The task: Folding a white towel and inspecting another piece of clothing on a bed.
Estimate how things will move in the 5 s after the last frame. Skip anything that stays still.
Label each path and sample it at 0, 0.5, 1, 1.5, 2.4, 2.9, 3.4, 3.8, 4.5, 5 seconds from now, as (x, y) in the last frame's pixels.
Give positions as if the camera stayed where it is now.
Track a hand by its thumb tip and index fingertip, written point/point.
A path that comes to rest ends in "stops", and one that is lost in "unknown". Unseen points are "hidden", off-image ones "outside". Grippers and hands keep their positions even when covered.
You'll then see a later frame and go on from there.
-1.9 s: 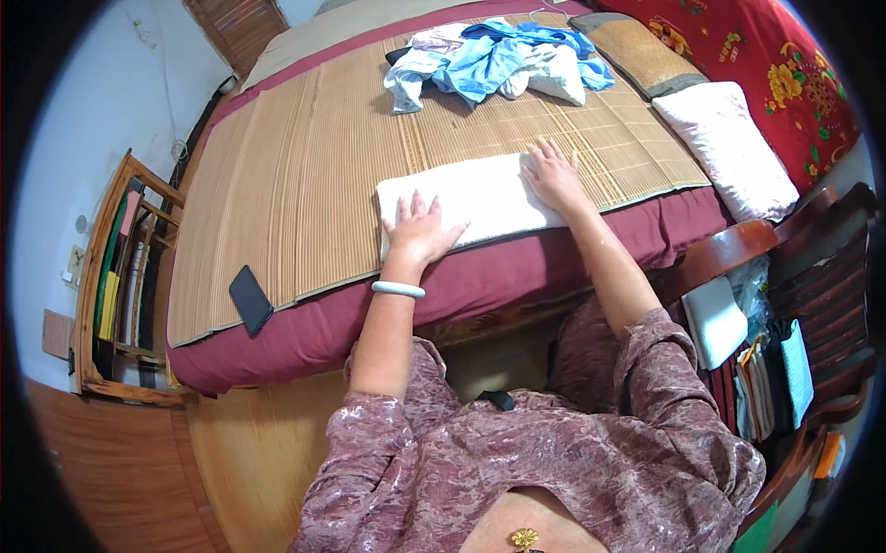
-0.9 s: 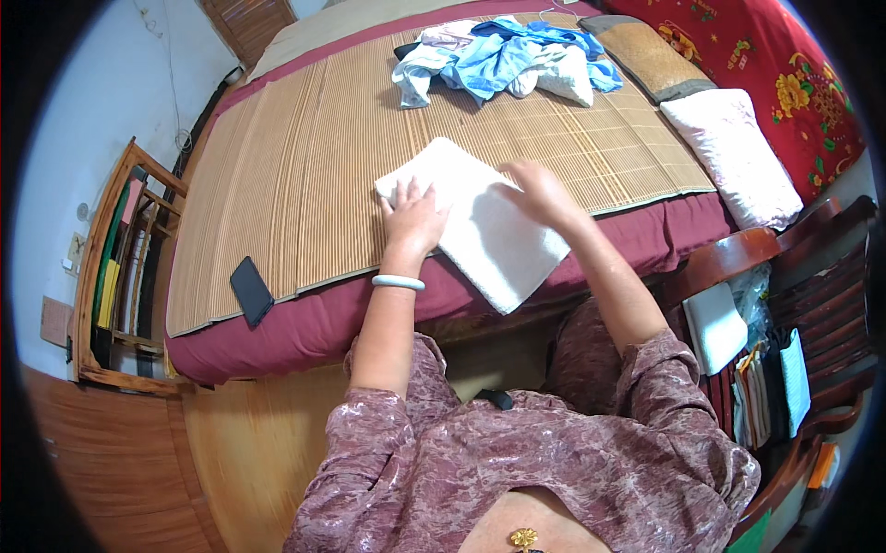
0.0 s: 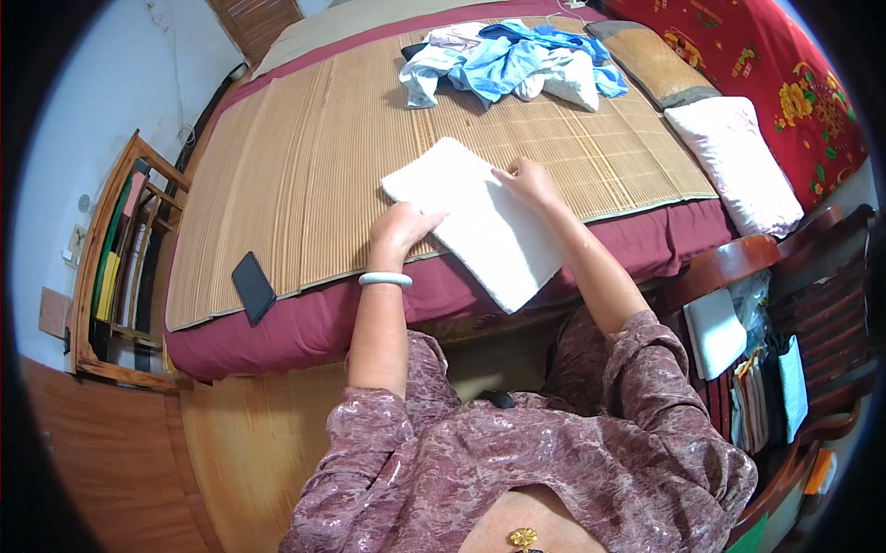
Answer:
white towel: (478, 223) (487, 216) (476, 188) (451, 206) (468, 206) (483, 207) (469, 208) (464, 209) (472, 205) (471, 202)
left hand: (445, 215)/(422, 219) (445, 190)/(438, 184) (439, 183)/(426, 134) (393, 183)/(390, 150) (439, 246)/(432, 226) (473, 219)/(456, 191) (463, 218)/(457, 191) (418, 190)/(398, 180) (427, 201)/(427, 196) (426, 195)/(415, 189)
right hand: (495, 172)/(511, 170) (500, 163)/(504, 156) (514, 162)/(512, 114) (503, 192)/(494, 151) (521, 234)/(519, 212) (522, 169)/(527, 156) (455, 209)/(461, 180) (475, 195)/(482, 169) (489, 184)/(508, 156) (505, 174)/(515, 148)

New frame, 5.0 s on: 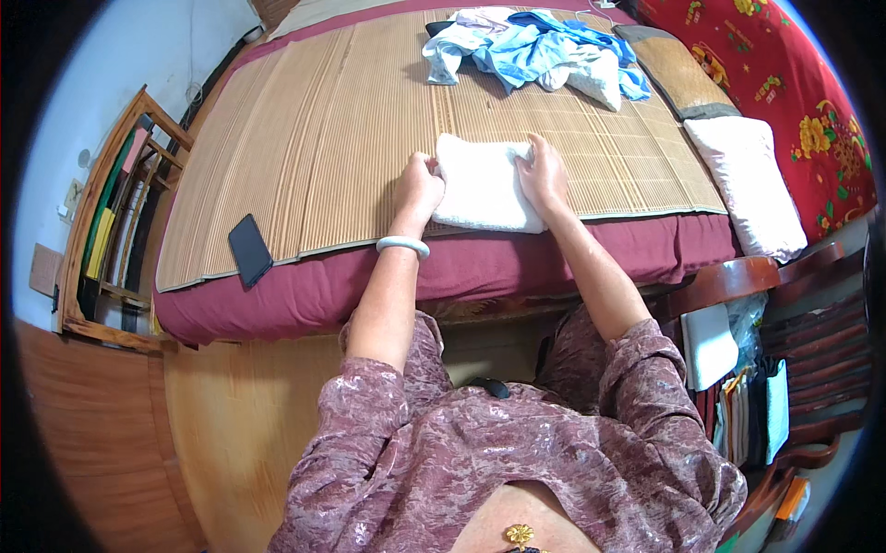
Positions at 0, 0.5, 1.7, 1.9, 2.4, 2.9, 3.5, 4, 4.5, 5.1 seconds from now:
white towel: (485, 184) (487, 184) (496, 175) (484, 188) (481, 186) (488, 190) (492, 189) (483, 176) (508, 167) (734, 319)
left hand: (440, 171)/(429, 164) (430, 166)/(424, 157) (469, 190)/(463, 163) (460, 178)/(445, 153) (452, 162)/(437, 136) (466, 182)/(458, 157) (447, 176)/(440, 178) (450, 154)/(451, 151) (468, 151)/(470, 139) (495, 172)/(497, 175)
right hand: (522, 160)/(535, 136) (524, 158)/(538, 142) (463, 198)/(468, 171) (488, 187)/(501, 161) (493, 185)/(506, 162) (503, 168)/(515, 145) (528, 169)/(542, 177) (550, 150)/(555, 173) (547, 180)/(513, 172) (758, 342)/(746, 326)

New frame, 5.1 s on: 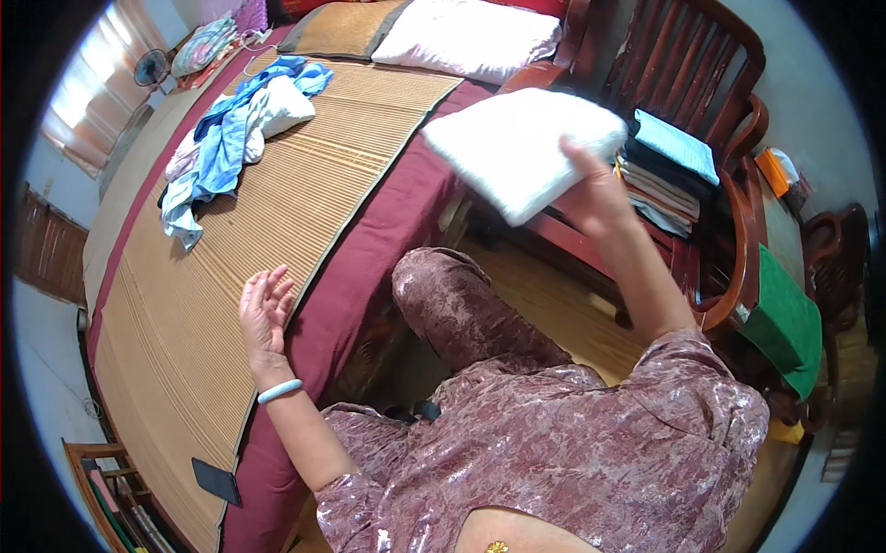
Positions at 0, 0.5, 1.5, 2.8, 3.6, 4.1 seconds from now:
white towel: (523, 149) (582, 145) (564, 166) stops
left hand: (261, 275)/(267, 274) (248, 286)/(253, 285) (252, 291)/(257, 291) (264, 274)/(268, 277) (244, 281)/(249, 281) (245, 294)/(252, 292)
right hand: (566, 138)/(550, 138) (580, 150)/(575, 151) (545, 180)/(538, 177) (538, 162)/(548, 147) (337, 130)/(339, 127) (309, 118)/(317, 120)

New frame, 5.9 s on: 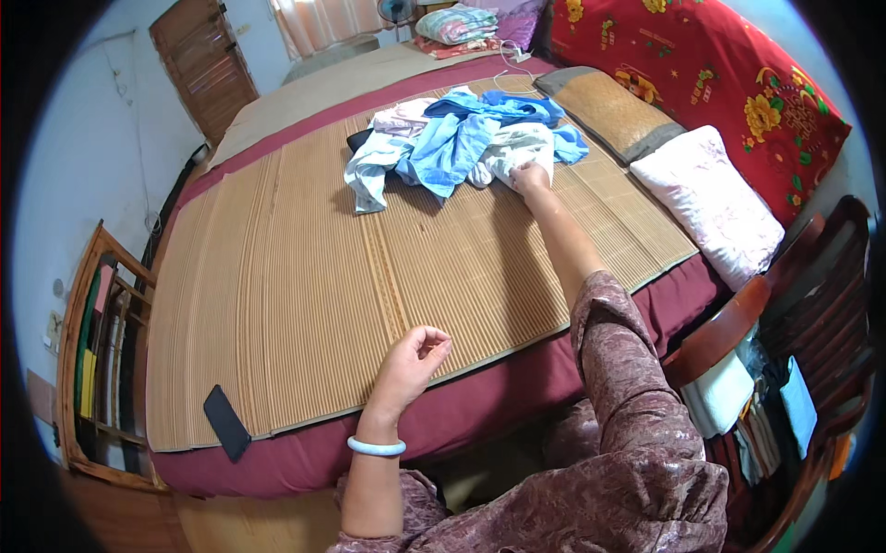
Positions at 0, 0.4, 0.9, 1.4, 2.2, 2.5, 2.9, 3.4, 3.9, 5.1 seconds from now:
off-white patterned garment: (516, 151) (475, 190) (464, 208) (466, 206) (446, 58) (426, 154) (496, 392) (406, 533) (308, 274) (398, 384)
left hand: (447, 343)/(446, 343) (440, 346)/(438, 343) (439, 349)/(435, 345) (440, 351)/(436, 345) (374, 320)/(374, 321) (292, 306)/(296, 302) (238, 348)/(243, 303) (196, 289)/(217, 261) unknown
right hand: (509, 170)/(515, 174) (464, 242)/(471, 235) (460, 165)/(460, 162) (472, 165)/(474, 166) unknown

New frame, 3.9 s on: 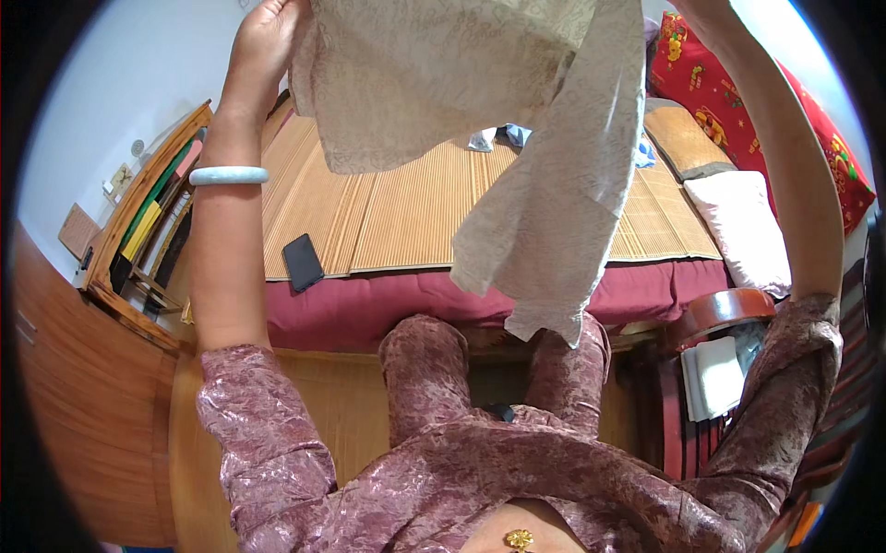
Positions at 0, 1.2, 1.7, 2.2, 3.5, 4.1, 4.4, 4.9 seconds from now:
off-white patterned garment: (498, 104) (487, 236) (475, 239) (480, 232) (492, 261) (521, 258) stops
left hand: outside (468, 230)/(460, 214) (478, 217)/(478, 222) (395, 185)/(398, 183) (444, 197)/(449, 199) (469, 224)/(466, 218) (458, 214)/(460, 212) (471, 216)/(475, 213)
right hand: outside (489, 283)/(488, 265) (506, 266)/(502, 263) (552, 184)/(535, 188) (532, 221)/(532, 211) (598, 201)/(605, 194) (504, 230)/(501, 223) (481, 237)/(480, 233)

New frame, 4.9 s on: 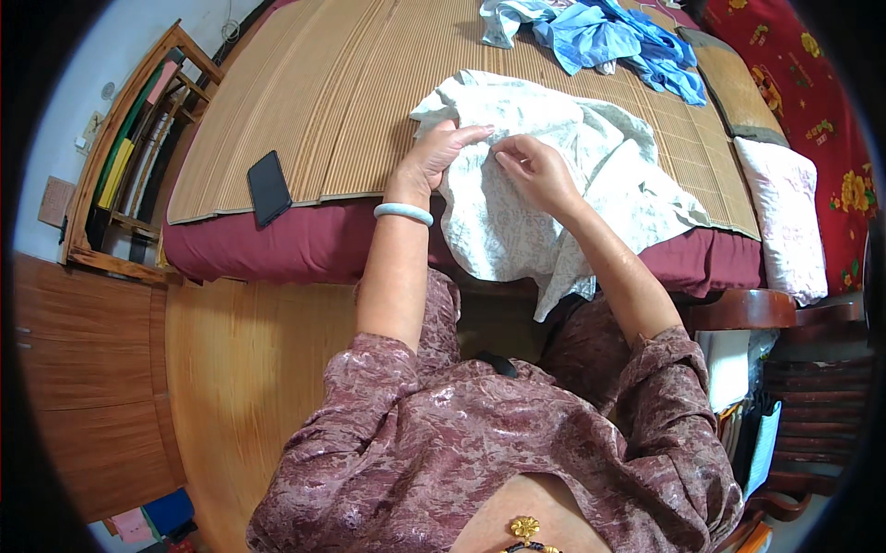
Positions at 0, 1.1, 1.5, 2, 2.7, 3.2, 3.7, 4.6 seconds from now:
off-white patterned garment: (547, 187) (547, 187) (549, 186) (550, 185) (546, 184) (544, 183) (540, 181) (533, 175)
left hand: (490, 130)/(495, 126) (482, 127)/(483, 122) (487, 127)/(491, 123) (499, 131)/(505, 127) (504, 139)/(506, 134) (478, 126)/(475, 116) (439, 106)/(438, 108) (413, 111)/(407, 95)
right hand: (501, 158)/(499, 152) (515, 151)/(512, 151) (516, 147)/(516, 156) (511, 149)/(519, 161) (523, 136)/(518, 152) (533, 137)/(526, 152) (532, 139)/(526, 153) (555, 132)/(551, 139)

